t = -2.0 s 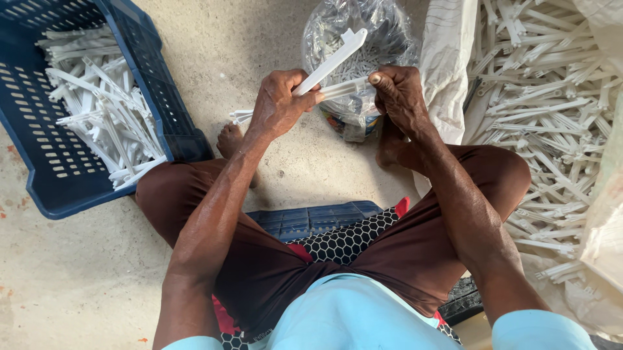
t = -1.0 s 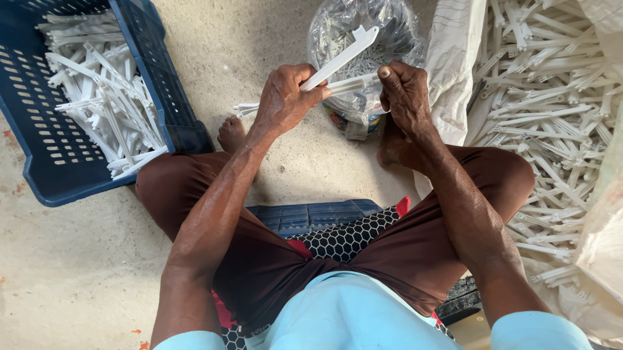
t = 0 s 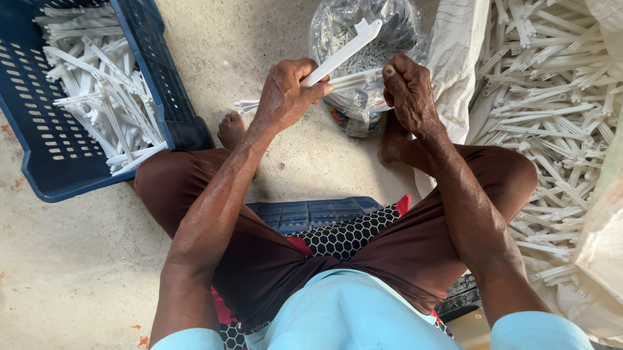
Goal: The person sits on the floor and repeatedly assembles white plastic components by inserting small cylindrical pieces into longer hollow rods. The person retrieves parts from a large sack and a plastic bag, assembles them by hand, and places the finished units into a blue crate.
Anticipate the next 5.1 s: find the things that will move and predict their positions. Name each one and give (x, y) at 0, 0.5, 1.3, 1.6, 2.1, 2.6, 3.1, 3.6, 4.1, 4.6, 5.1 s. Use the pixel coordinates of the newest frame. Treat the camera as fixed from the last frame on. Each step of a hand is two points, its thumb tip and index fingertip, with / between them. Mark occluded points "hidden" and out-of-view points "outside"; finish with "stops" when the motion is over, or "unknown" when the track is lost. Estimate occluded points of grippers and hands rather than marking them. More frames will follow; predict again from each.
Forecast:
white plastic rod with tab: (329, 66) (330, 66) (328, 64) (324, 62) (322, 68) (324, 68) (322, 68) (325, 68) (255, 47) (21, 57) hidden
white plastic rod with forked end: (312, 89) (313, 90) (314, 96) (317, 98) (314, 98) (313, 97) (314, 98) (313, 98) (267, 70) (36, 81) (309, 68)
small white cylindrical pin: hidden hidden hidden hidden hidden hidden hidden hidden (388, 101) (376, 83) (392, 55)
left hand: (330, 87)/(323, 85) (331, 88)/(323, 87) (330, 89)/(326, 85) (326, 93)/(325, 83) (326, 94)/(324, 85) (328, 94)/(326, 86) (326, 93)/(324, 87) (327, 93)/(325, 86) (264, 65)/(261, 60) (67, 42)/(64, 43) (322, 72)/(314, 74)
right hand: (388, 66)/(388, 83) (385, 67)/(389, 82) (386, 63)/(384, 82) (380, 64)/(393, 77) (387, 68)/(388, 85) (382, 61)/(385, 90) (382, 64)/(389, 78) (378, 61)/(386, 85) (386, 65)/(383, 76) (374, 66)/(376, 66) (397, 57)/(398, 52)

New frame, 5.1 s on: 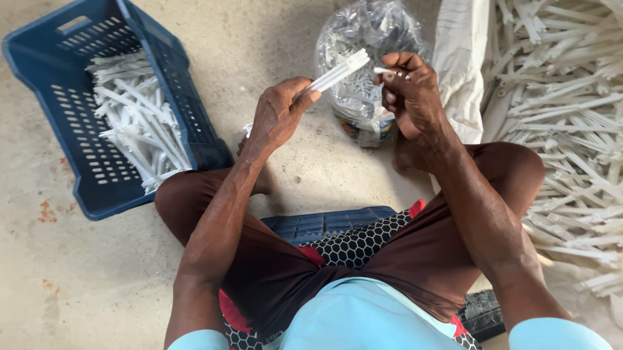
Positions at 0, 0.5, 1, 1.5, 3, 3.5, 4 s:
white plastic rod with forked end: (307, 92) (314, 100) (315, 102) (314, 103) (314, 108) hidden hidden
left hand: (318, 95)/(313, 96) (329, 105)/(325, 95) (330, 107)/(326, 96) (331, 108)/(326, 97) (320, 113)/(318, 105) (377, 104)/(375, 101) unknown
right hand: (387, 72)/(388, 68) (382, 74)/(383, 69) (381, 77)/(385, 71) (385, 72)/(388, 73) (377, 81)/(382, 87) (368, 73)/(369, 60) (341, 89)/(347, 65)

